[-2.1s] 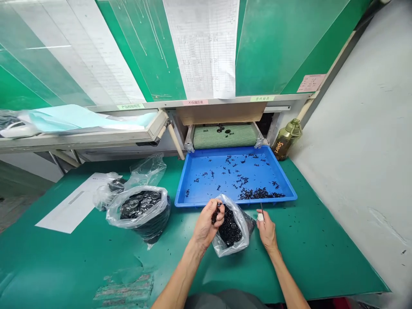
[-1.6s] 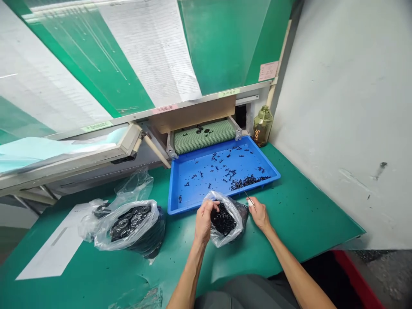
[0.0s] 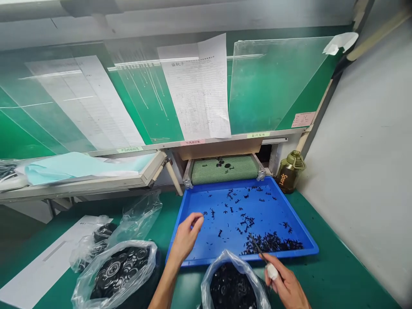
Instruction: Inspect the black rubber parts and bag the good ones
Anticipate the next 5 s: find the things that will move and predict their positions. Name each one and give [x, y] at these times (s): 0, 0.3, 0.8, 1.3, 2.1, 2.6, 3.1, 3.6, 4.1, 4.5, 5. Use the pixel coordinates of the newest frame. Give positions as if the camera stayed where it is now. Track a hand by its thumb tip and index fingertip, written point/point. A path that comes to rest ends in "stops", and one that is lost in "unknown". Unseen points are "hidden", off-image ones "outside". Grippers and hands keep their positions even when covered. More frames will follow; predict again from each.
thin metal trimming tool with white handle: [263, 257] [260, 241] [257, 220] [254, 202] [244, 232] [241, 261] [189, 260] [218, 272] [200, 230] [202, 236] [201, 234]
round black rubber disc: [227, 166] [227, 166] [229, 164] [233, 192] [237, 228] [248, 268] [257, 250] [232, 241] [205, 209] [200, 213] [200, 215]
round black rubber disc: hidden hidden hidden hidden hidden hidden [226, 169] [226, 169] [226, 169] [224, 168] [225, 202]
left hand: [203, 219]/[205, 219] [222, 168]/[225, 167] [231, 165]/[230, 162] [235, 193]/[232, 190] [232, 226]/[231, 224] [238, 256]/[242, 250] [177, 235]/[182, 225] [229, 240]/[229, 248] [206, 206]/[205, 215] [200, 214]/[200, 212] [198, 211]/[200, 212]

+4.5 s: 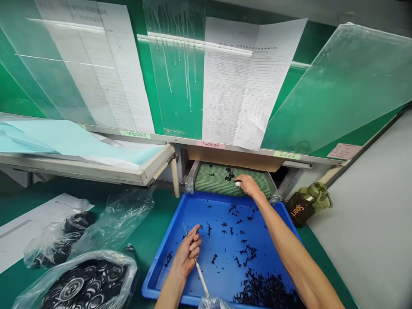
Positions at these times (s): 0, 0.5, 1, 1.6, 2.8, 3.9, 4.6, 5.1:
round black rubber disc: [198, 228] [198, 233] [198, 231] [204, 233] [200, 232] [211, 239] [203, 227] [206, 230]
round black rubber disc: [236, 180] [231, 222] [227, 242] [225, 230] [200, 232] hidden [203, 227] [205, 231]
round black rubber disc: hidden [228, 179] [228, 179] [228, 179] [232, 176] [214, 237] [203, 227] [205, 230]
round black rubber disc: hidden hidden hidden hidden hidden [231, 178] [229, 177] [231, 217]
left hand: [198, 230]/[198, 227] [198, 228]/[199, 229] [198, 232]/[199, 226] [205, 229]/[206, 228] [200, 229]/[202, 225] [214, 233]/[212, 243] [203, 227]/[206, 232] [207, 232]/[209, 226]
right hand: [242, 182]/[234, 180] [229, 222]/[226, 217] [229, 246]/[223, 238] [225, 235]/[220, 223] [235, 185]/[228, 179] [220, 233]/[212, 234] [232, 181]/[230, 178] [232, 213]/[233, 205]

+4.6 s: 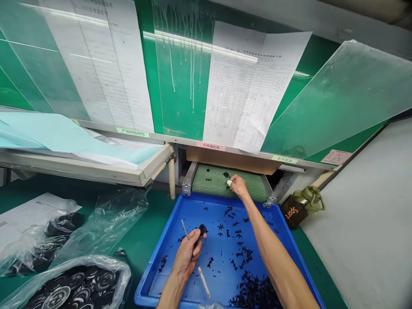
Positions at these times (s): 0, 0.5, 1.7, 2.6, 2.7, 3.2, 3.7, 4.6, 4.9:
thin metal trimming tool with white handle: [196, 258] [195, 260] [202, 262] [197, 261] [196, 261] [201, 262] [189, 273] [150, 305] outside
round black rubber disc: [202, 231] [204, 233] [211, 246] [203, 236] [202, 236] [212, 245] [201, 249] [168, 262] outside
round black rubber disc: [202, 231] [204, 233] hidden [203, 236] [202, 236] [212, 245] [201, 249] [168, 262] outside
round black rubber disc: [202, 231] [204, 234] hidden [203, 236] [202, 236] [212, 246] [200, 251] [166, 266] outside
round black rubber disc: [229, 179] [232, 220] [216, 250] [202, 236] [202, 236] [211, 252] [198, 264] outside outside
round black rubber disc: [226, 174] [226, 174] [226, 174] [226, 176] [227, 177] [227, 229] [216, 247] [169, 261] outside
left hand: [202, 230]/[204, 236] [205, 235]/[207, 229] [217, 241]/[215, 248] [204, 230]/[204, 239] [203, 230]/[204, 239] [213, 239]/[211, 242] unknown
right hand: [230, 184]/[228, 180] [231, 216]/[232, 208] [219, 242]/[213, 239] [226, 175]/[226, 173] [227, 179]/[226, 175] [228, 234]/[221, 227] [221, 252]/[216, 243] [237, 268]/[234, 261] [242, 292]/[237, 289]

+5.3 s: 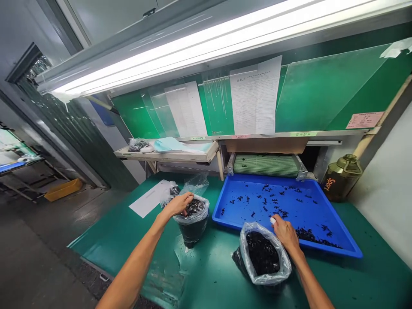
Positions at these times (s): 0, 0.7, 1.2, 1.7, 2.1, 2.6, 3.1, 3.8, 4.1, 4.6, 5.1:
thin metal trimming tool with white handle: [180, 203] [233, 199] [271, 199] [279, 203] [285, 200] [297, 245] [312, 264] [309, 255] [305, 252] [299, 243] [291, 238]
small black rubber cap: [244, 157] [244, 157] [244, 157] [240, 156] [251, 172] [262, 218] [267, 235] [264, 232] [263, 231] [261, 222] [265, 214]
left hand: [194, 197]/[194, 201] [229, 181]/[239, 184] [258, 180]/[261, 179] [245, 158]/[247, 157] [252, 168]/[251, 166] [262, 218]/[259, 211] [267, 237]/[264, 229] [264, 231]/[261, 225] [262, 231]/[259, 224] [261, 220]/[258, 217] [264, 210]/[263, 210]
right hand: [275, 223]/[271, 221] [275, 215]/[270, 212] [266, 195]/[263, 191] [275, 200]/[270, 197] [281, 197]/[275, 193] [280, 230]/[268, 217] [286, 247]/[269, 235] [277, 239]/[264, 227] [277, 237]/[263, 225] [271, 226]/[261, 220] [277, 215]/[270, 212]

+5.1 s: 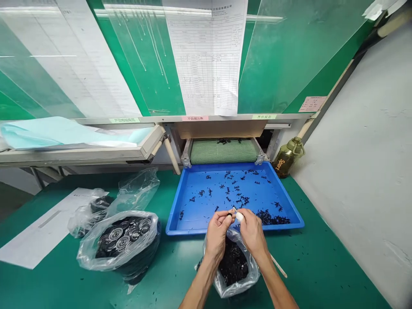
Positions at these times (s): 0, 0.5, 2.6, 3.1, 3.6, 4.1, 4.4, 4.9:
thin metal trimming tool with white handle: [259, 241] hidden [231, 143] [236, 211] [250, 238] [252, 250] [248, 246] [252, 239]
small black rubber cap: [230, 215] [225, 235] hidden hidden hidden hidden hidden hidden
small black rubber cap: hidden hidden [225, 140] [220, 206] [211, 232] [214, 232] [211, 230] [216, 228]
left hand: [231, 216]/[228, 214] [228, 232]/[223, 230] [198, 204]/[202, 206] [221, 211]/[221, 202] [215, 237]/[215, 227] [214, 236]/[217, 222] [214, 233]/[214, 224] [219, 231]/[219, 222]

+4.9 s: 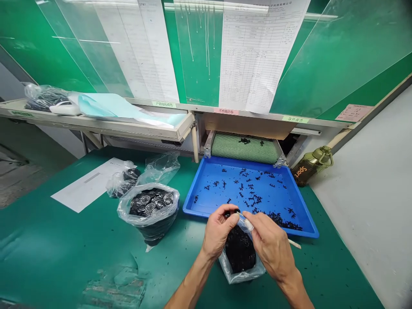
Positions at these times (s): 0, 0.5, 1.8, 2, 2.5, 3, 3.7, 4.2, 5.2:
thin metal trimming tool with white handle: [269, 229] [269, 228] [270, 193] [269, 170] [254, 143] [261, 184] [282, 230] [286, 238] hidden
small black rubber cap: [234, 212] [236, 209] [222, 189] hidden hidden hidden hidden hidden hidden
small black rubber cap: hidden hidden hidden hidden [247, 139] [247, 174] [254, 208] [256, 212] hidden
left hand: [238, 215]/[237, 208] [239, 214]/[239, 207] [222, 187]/[222, 188] [208, 183]/[209, 185] [207, 184]/[207, 184] [233, 179]/[236, 180] [254, 209]/[253, 205] [257, 212]/[254, 207] unknown
right hand: [254, 225]/[241, 214] [253, 221]/[242, 211] [264, 185]/[258, 181] [265, 163]/[259, 162] [251, 141]/[247, 139] [247, 177]/[245, 175] [278, 226]/[266, 207] [271, 227]/[257, 212] unknown

